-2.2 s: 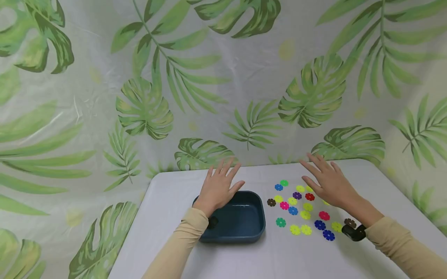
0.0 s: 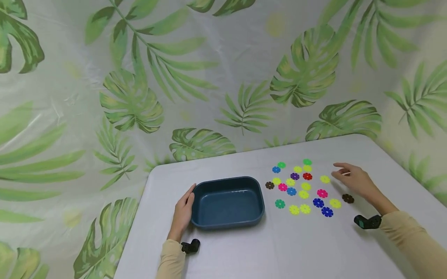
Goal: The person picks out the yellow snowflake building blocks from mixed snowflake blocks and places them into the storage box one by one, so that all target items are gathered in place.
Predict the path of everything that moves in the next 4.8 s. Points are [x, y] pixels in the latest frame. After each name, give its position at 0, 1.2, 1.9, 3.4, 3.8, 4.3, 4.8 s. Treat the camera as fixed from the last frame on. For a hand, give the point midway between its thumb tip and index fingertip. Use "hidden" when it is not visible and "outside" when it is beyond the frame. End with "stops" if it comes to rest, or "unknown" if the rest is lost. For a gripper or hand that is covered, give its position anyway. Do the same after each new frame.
yellow snowflake block: [325, 179] [325, 179] [326, 180] [280, 168] [269, 168] [252, 170] [236, 173]
right hand: [334, 169] [326, 179] [326, 181] [282, 169] [271, 169] [254, 170] [239, 172]

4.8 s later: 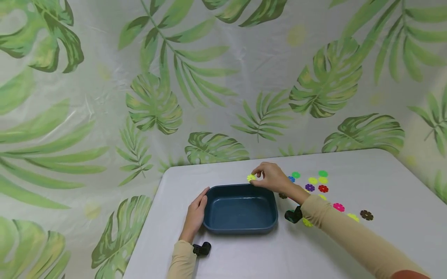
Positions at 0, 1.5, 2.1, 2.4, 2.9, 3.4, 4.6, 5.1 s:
yellow snowflake block: [251, 178] [221, 192] [219, 200] [219, 203] stops
right hand: [253, 178] [224, 192] [221, 200] [222, 202] [222, 203] [221, 203] [228, 184] [251, 175]

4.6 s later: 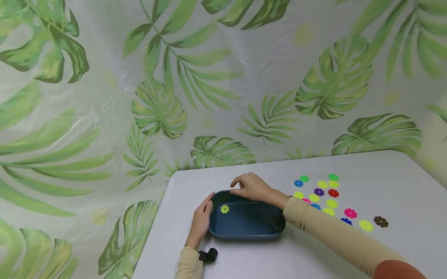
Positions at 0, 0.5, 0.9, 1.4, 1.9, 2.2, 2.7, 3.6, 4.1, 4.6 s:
right hand: [233, 189] [257, 179] [277, 173] [305, 175] [328, 179] [335, 181] [337, 183] [336, 185] stops

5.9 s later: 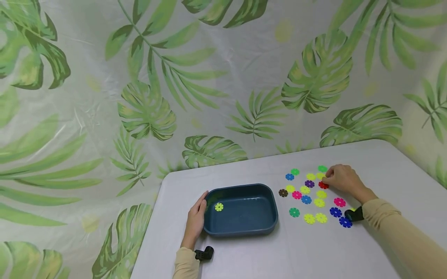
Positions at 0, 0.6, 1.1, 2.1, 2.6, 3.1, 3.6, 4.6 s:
yellow snowflake block: [321, 176] [323, 175] [307, 169] [248, 175] [231, 185] [225, 193] [223, 199] [227, 204]
right hand: [326, 179] [327, 177] [313, 171] [255, 175] [237, 184] [230, 192] [228, 197] [232, 204]

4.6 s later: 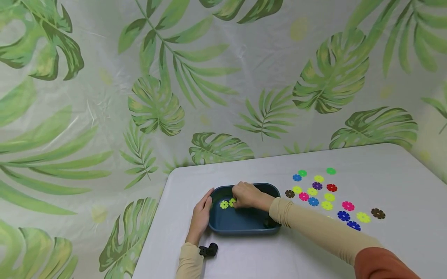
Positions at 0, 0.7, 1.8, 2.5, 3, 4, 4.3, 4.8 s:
right hand: [238, 203] [237, 203] [264, 173] [290, 171] [304, 171] [323, 174] [324, 176] [324, 179]

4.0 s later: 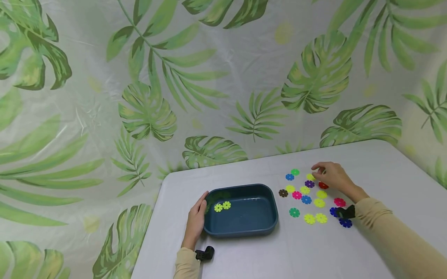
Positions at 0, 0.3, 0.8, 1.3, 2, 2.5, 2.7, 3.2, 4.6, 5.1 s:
yellow snowflake block: [311, 177] [311, 177] [311, 177] [311, 177] [312, 177] [313, 177] [312, 176] [307, 173] [285, 170] [271, 172]
right hand: [314, 172] [315, 174] [315, 177] [313, 177] [315, 178] [316, 179] [315, 178] [309, 175] [288, 172] [275, 174]

